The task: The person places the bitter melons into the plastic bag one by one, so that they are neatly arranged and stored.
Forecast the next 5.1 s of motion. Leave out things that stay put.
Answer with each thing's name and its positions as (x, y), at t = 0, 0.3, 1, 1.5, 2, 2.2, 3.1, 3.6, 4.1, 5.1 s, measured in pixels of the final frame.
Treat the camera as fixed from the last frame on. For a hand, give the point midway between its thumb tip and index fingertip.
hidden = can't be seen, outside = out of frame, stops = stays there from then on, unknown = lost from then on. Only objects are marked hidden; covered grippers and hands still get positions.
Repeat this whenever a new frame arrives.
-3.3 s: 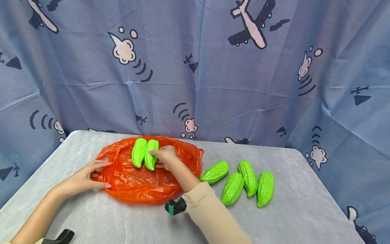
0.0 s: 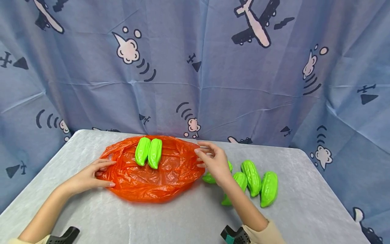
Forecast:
right hand: (203, 147) (208, 149) (219, 156) (223, 158) (224, 161) (223, 162) (223, 167) (223, 167) (223, 166) (223, 162)

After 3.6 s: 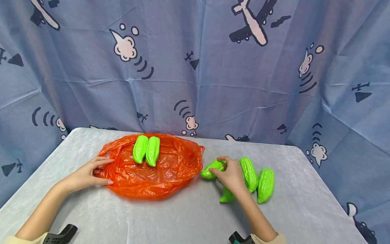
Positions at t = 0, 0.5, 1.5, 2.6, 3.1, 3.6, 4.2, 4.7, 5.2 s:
green bitter melon: (214, 169) (212, 165) (214, 165) (212, 163) (212, 160) (215, 155) (216, 150) (216, 148) (213, 147)
right hand: (220, 164) (220, 163) (220, 160) (220, 161) (221, 159) (223, 155) (226, 151) (225, 148) (223, 149)

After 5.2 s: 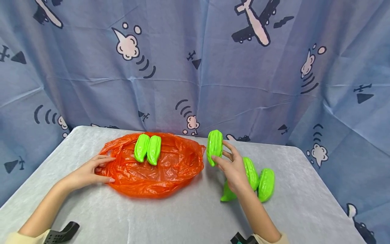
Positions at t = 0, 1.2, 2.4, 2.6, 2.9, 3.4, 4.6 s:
green bitter melon: (215, 147) (199, 142) (176, 143) (174, 142) (172, 144) (169, 147) (169, 146)
right hand: (224, 148) (208, 144) (185, 143) (182, 143) (181, 144) (178, 146) (178, 145)

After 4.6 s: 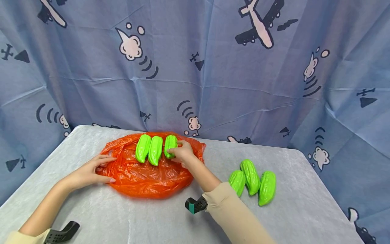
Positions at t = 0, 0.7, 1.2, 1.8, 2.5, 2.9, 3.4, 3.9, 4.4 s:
right hand: (179, 146) (179, 147) (181, 144) (182, 147) (196, 150) (208, 153) (225, 156) (242, 161) (249, 164)

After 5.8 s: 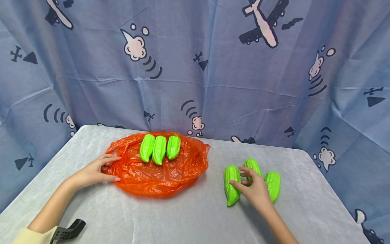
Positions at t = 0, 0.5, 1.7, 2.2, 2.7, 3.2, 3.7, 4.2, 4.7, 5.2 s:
green bitter melon: (232, 184) (231, 184) (231, 184) (231, 179) (230, 171) (226, 162) (217, 155) (206, 151) (196, 151) (184, 152)
right hand: (241, 174) (240, 174) (235, 168) (236, 164) (235, 155) (232, 147) (222, 140) (212, 136) (202, 136) (190, 137)

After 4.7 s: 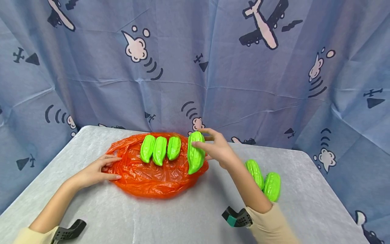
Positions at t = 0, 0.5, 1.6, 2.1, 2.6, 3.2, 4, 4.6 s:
green bitter melon: (196, 152) (184, 152) (165, 157) (158, 162) (152, 168) (147, 173) (144, 178) (144, 180)
right hand: (202, 137) (190, 137) (173, 144) (166, 150) (160, 157) (155, 163) (153, 166) (154, 168)

